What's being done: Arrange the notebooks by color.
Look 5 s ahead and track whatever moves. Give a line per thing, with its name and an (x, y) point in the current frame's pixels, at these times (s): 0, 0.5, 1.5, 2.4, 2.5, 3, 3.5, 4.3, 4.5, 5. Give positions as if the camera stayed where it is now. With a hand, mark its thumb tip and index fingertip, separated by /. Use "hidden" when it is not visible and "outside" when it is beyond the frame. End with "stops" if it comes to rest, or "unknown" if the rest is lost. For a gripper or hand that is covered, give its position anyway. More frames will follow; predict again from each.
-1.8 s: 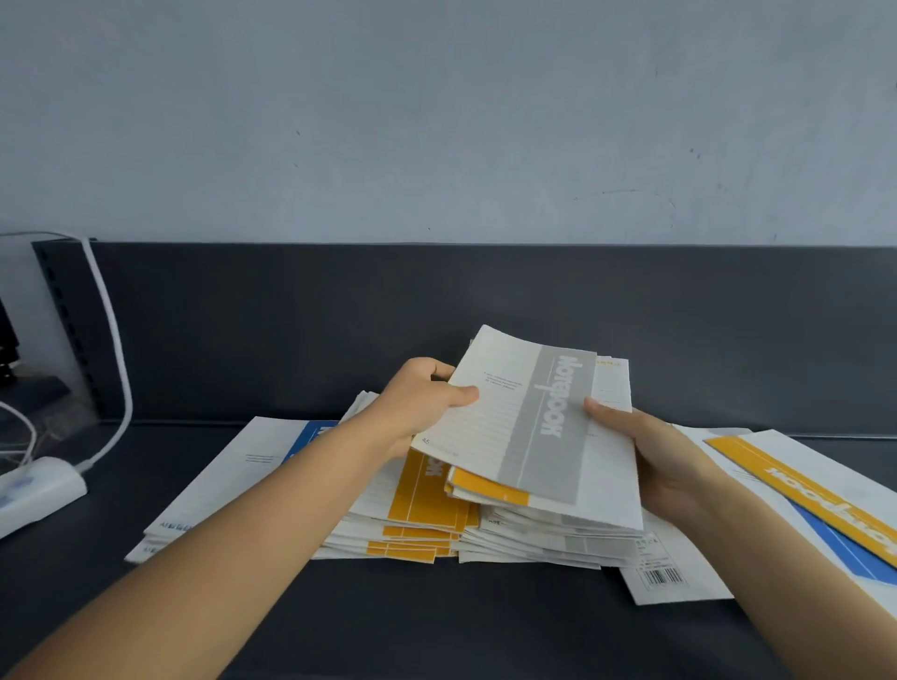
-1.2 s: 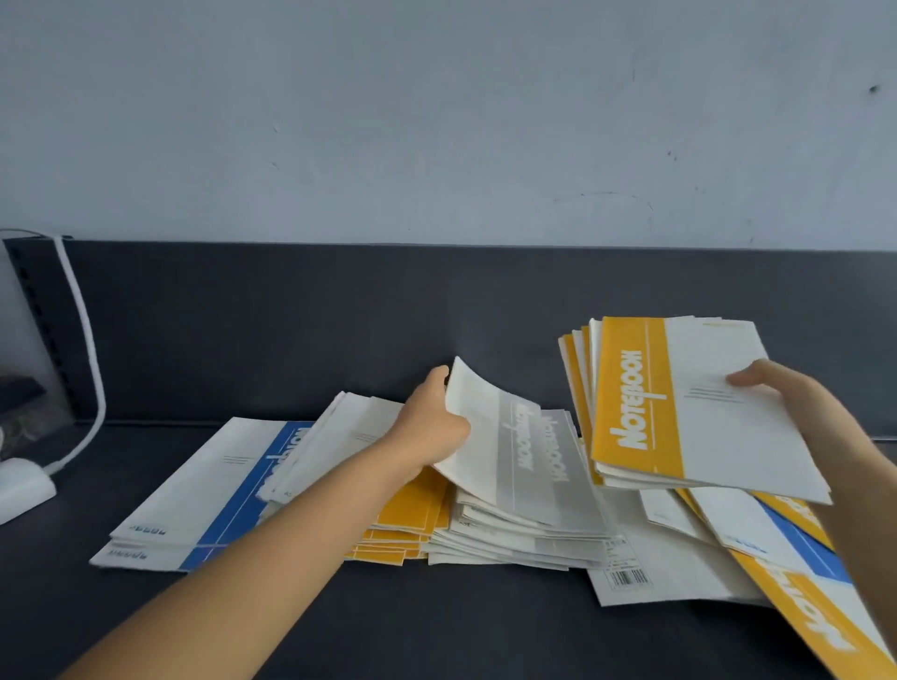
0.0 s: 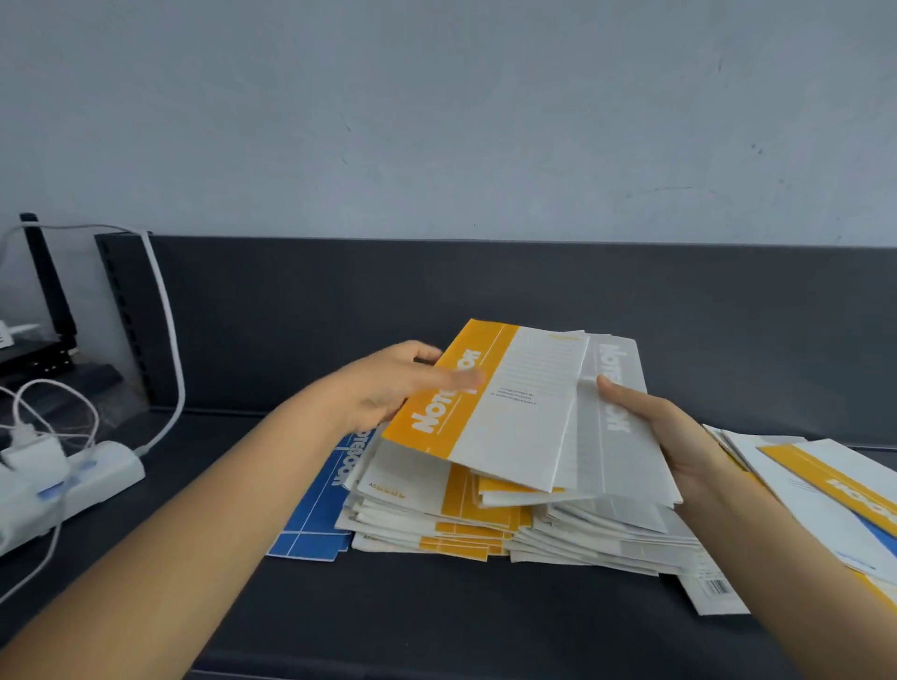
yellow-striped notebook: (493, 400) (404, 431) (408, 436) (446, 464) stops
gray-striped notebook: (610, 421) (624, 417) (607, 426) (539, 398) (533, 396) (533, 372) (603, 457) (634, 479) (644, 487) (675, 509)
yellow-striped notebook: hidden hidden hidden hidden hidden (652, 396) (778, 394) (590, 430) (556, 414) (444, 411)
gray-striped notebook: hidden hidden hidden hidden hidden hidden hidden (700, 477) (665, 446) (558, 463)
left hand: (476, 393)/(462, 370) (374, 409)/(388, 386) (393, 368)/(397, 360) (484, 399)/(484, 374) (482, 396)/(481, 373) (475, 352)/(472, 358) (522, 422)/(540, 378) (532, 445)/(511, 388) (475, 429)/(486, 419) (390, 414)/(400, 378)
right hand: (592, 381)/(567, 388) (648, 384)/(630, 397) (625, 394)/(599, 412) (594, 401)/(574, 384) (591, 399)/(577, 385) (665, 372)/(645, 373) (830, 367)/(799, 390) (645, 389)/(610, 385) (631, 379)/(605, 392) (609, 440)/(584, 423)

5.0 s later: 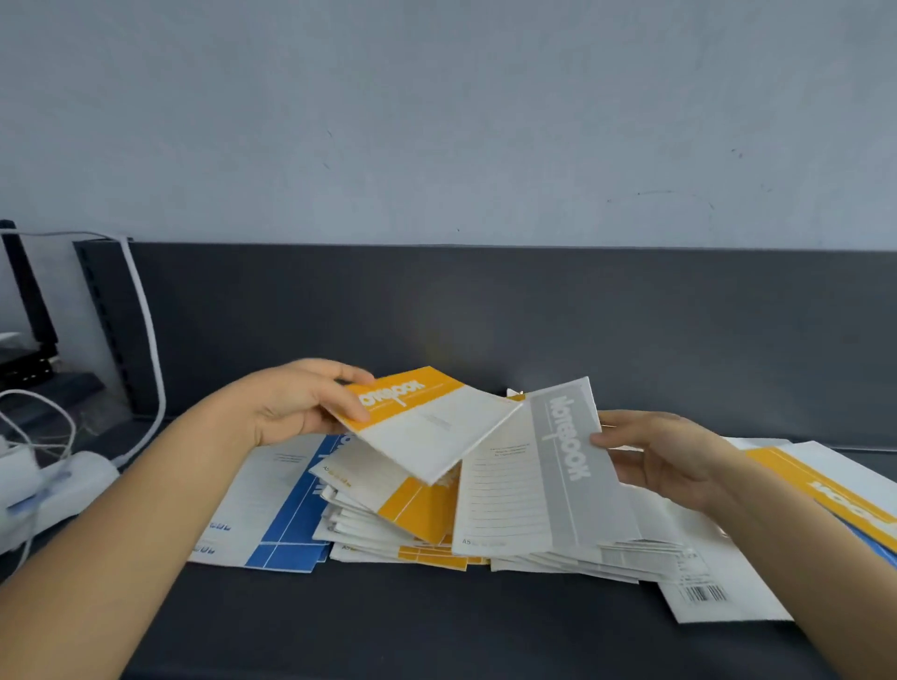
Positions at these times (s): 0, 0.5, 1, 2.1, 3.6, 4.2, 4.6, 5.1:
yellow-striped notebook: (425, 418) (466, 446) (520, 497) (422, 461) (412, 472) stops
gray-striped notebook: (540, 470) (566, 411) hidden (624, 425) (588, 398) (553, 480) (586, 512) (586, 512)
yellow-striped notebook: hidden hidden hidden hidden (756, 383) (675, 427) (565, 404) (495, 411)
left hand: (369, 422)/(381, 385) (443, 340)/(446, 322) (533, 397)/(520, 387) (403, 444)/(394, 379) (518, 371)/(515, 372) (537, 420)/(528, 407) (512, 402)/(492, 386) (458, 463)/(450, 409)
right hand: (590, 446)/(566, 429) (584, 449)/(559, 415) (566, 458)/(554, 435) (685, 398)/(640, 358) (778, 359)/(746, 334) (702, 407)/(663, 374) (605, 391)/(591, 361) (556, 378)/(546, 370)

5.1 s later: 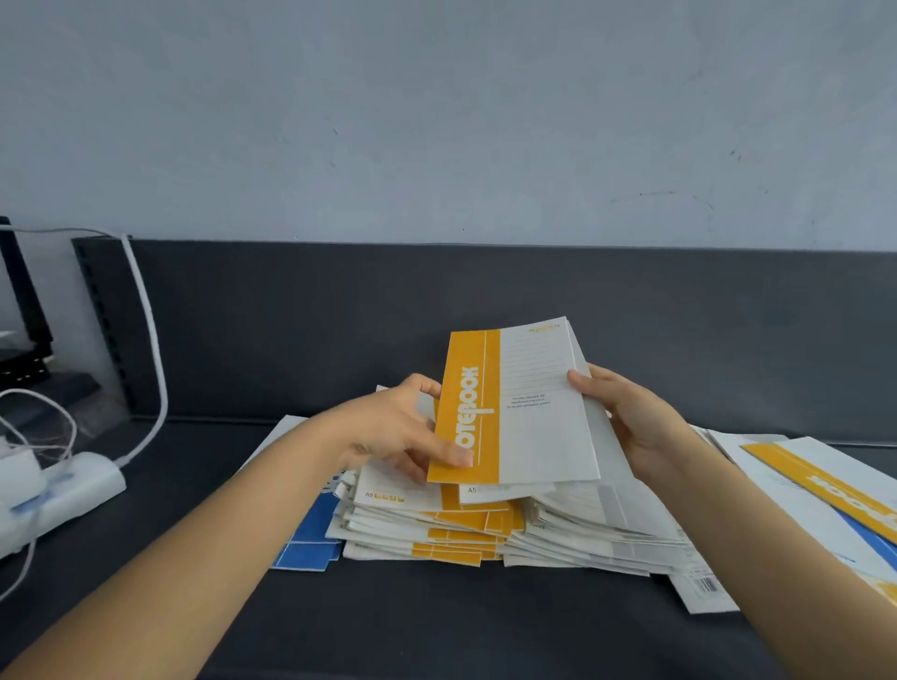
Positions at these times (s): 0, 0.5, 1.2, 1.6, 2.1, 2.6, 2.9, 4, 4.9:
yellow-striped notebook: (514, 407) (483, 374) (422, 428) (447, 465) (431, 465) (412, 466) stops
gray-striped notebook: (610, 449) (579, 432) (639, 418) (616, 429) (619, 425) (623, 449) (602, 457) (733, 497) (733, 497)
yellow-striped notebook: (834, 481) (834, 481) (834, 481) (834, 481) (834, 481) (834, 481) (834, 481) outside outside
blue-striped notebook: (841, 526) (841, 526) (841, 526) (841, 526) (841, 526) (841, 526) (841, 526) outside outside
yellow-striped notebook: outside outside outside outside outside outside outside outside (879, 529)
left hand: (471, 459)/(460, 406) (400, 343)/(414, 339) (379, 351)/(388, 354) (421, 376)/(416, 348) (469, 512)/(507, 451) (505, 487)/(513, 417) (564, 447)/(548, 405) (839, 532)/(740, 481) (778, 405)/(752, 382)
right hand: (565, 375)/(553, 368) (605, 375)/(587, 386) (663, 369)/(643, 393) (636, 382)/(614, 400) (642, 398)/(624, 415) (639, 433)/(638, 424) (620, 442)/(645, 438) outside (836, 417)/(801, 401)

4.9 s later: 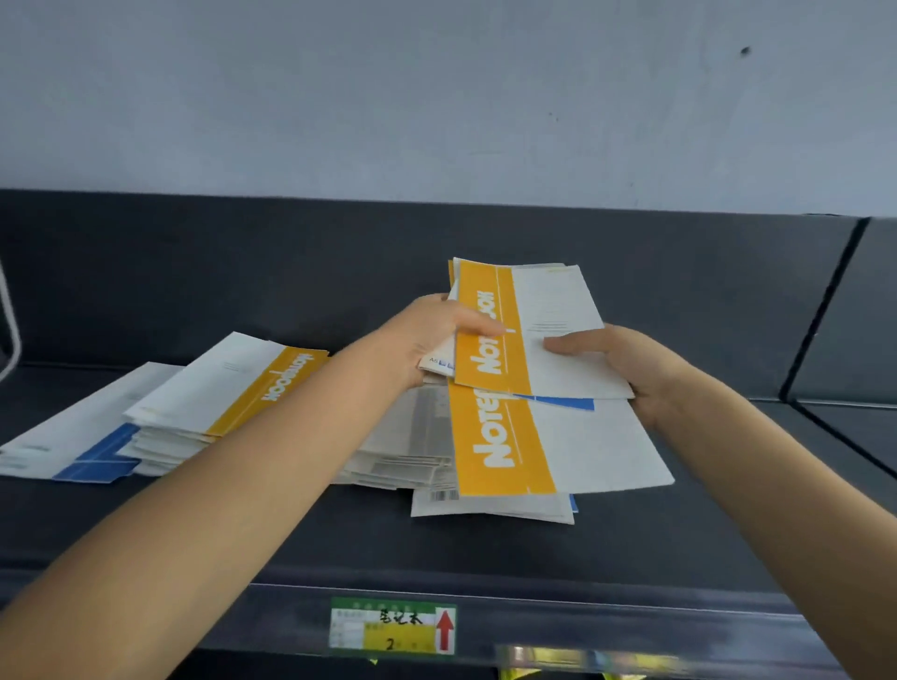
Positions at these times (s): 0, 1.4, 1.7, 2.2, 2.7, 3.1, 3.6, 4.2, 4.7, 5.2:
yellow-striped notebook: (533, 331) (300, 362) (304, 366) (306, 356) (297, 338) (287, 371) (170, 371) (259, 403) hidden hidden
blue-striped notebook: (540, 398) (287, 424) (286, 423) (273, 415) (267, 397) (328, 354) (348, 356) (302, 345) (154, 328) (16, 344)
yellow-striped notebook: (554, 442) hidden hidden hidden hidden hidden hidden hidden hidden (260, 354)
left hand: (503, 339)/(501, 322) (284, 360)/(296, 345) (275, 344)/(286, 335) (282, 322)/(289, 326) (281, 326)/(281, 315) (235, 390)/(270, 357) (209, 299)/(218, 281) (293, 369)/(292, 358) (206, 325)/(208, 314) (66, 337)/(78, 334)
right hand: (543, 349)/(530, 338) (353, 346)/(359, 339) (377, 346)/(359, 336) (367, 350)/(370, 330) (367, 335)/(373, 317) (387, 346)/(390, 333) (408, 337)/(433, 337) (383, 339)/(386, 338) (295, 324)/(306, 317) (269, 322)/(263, 326)

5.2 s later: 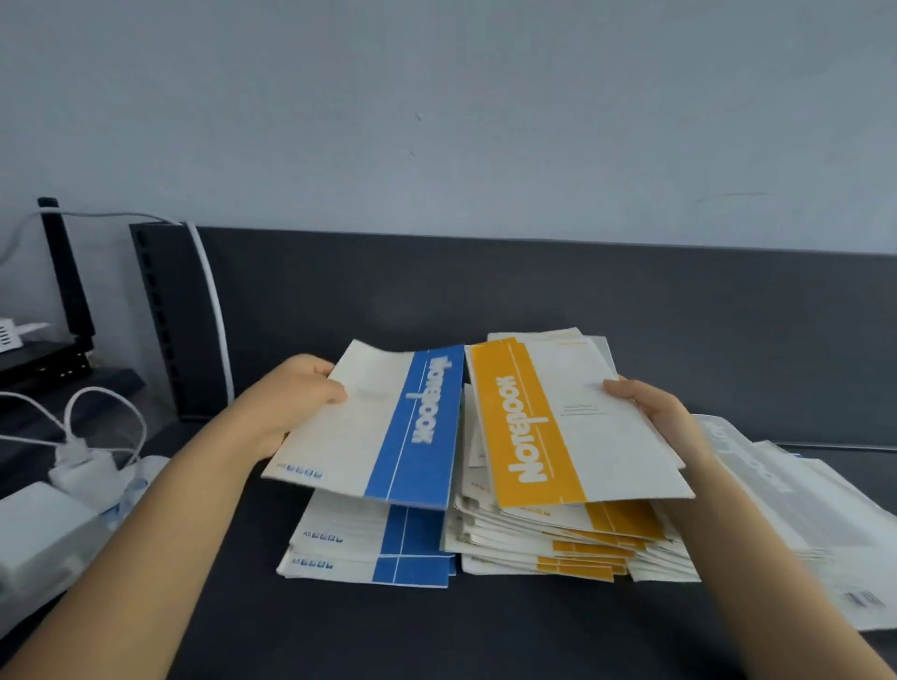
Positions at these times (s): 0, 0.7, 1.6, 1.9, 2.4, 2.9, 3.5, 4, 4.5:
blue-striped notebook: (378, 423) (372, 493) (496, 495) stops
yellow-striped notebook: (575, 421) (553, 422) (550, 421) (493, 371) (508, 523) (512, 463) (483, 481) (472, 482) (472, 482)
gray-striped notebook: hidden hidden (697, 429) (681, 419) (716, 440) (740, 438) (686, 482) (656, 433) (700, 412)
yellow-striped notebook: hidden hidden hidden hidden (650, 348) (659, 342) (637, 351) (672, 313) (751, 375)
gray-striped notebook: hidden hidden hidden hidden hidden hidden (709, 358) (732, 338) (789, 336)
left hand: (341, 400)/(355, 397) (407, 403)/(376, 388) (544, 446)/(553, 415) (479, 307)/(466, 301) (502, 421)/(492, 372) (546, 366)/(547, 339) (545, 484)/(549, 419) (576, 378)/(556, 345) (611, 335)/(598, 358)
right hand: (597, 385)/(573, 388) (588, 391)/(565, 375) (661, 381)/(641, 376) (698, 374)/(665, 372) (732, 388)/(689, 390) (748, 383)/(716, 381) (691, 427)/(648, 383) (744, 401)/(700, 358) (759, 409)/(739, 350)

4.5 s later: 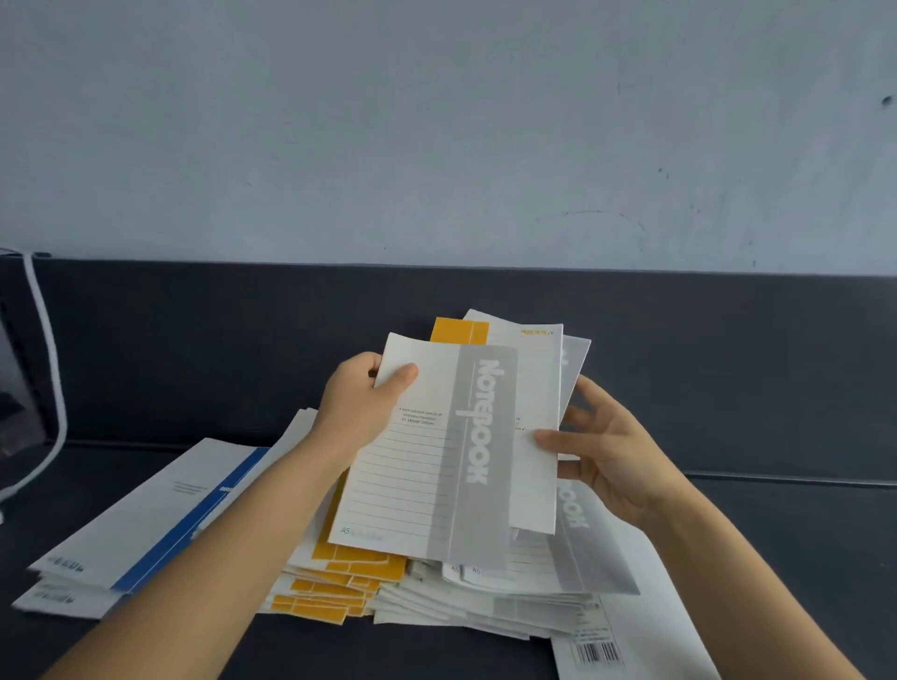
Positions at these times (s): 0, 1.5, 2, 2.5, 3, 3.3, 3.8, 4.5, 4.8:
gray-striped notebook: (432, 449) (518, 589) (518, 589) (518, 589) (518, 589) (518, 589) hidden hidden hidden
yellow-striped notebook: (526, 407) (441, 446) (316, 481) (312, 485) (301, 455) (342, 477) stops
gray-striped notebook: (572, 365) (541, 454) (496, 478) (504, 489) (533, 473) (619, 494) (539, 510) (524, 511) (524, 511)
bunch of notebooks with white barcode cover: (638, 603) (638, 603) (638, 603) (638, 603) (638, 603) (638, 603) (638, 603) (659, 584) (664, 584)
left hand: (408, 363)/(398, 386) (398, 406)/(398, 391) (351, 419)/(365, 422) (229, 499)/(221, 492) (290, 369)/(309, 371) (330, 402)/(321, 386) (485, 498)/(452, 462) (571, 536)/(539, 483) (569, 539)/(535, 488)
right hand: (536, 443)/(530, 378) (539, 439)/(536, 392) (516, 449)/(502, 418) (526, 463)/(508, 445) (571, 451)/(550, 433) (658, 468)/(631, 456) (552, 498)/(550, 498) (662, 544)/(668, 528) (639, 545)/(637, 538)

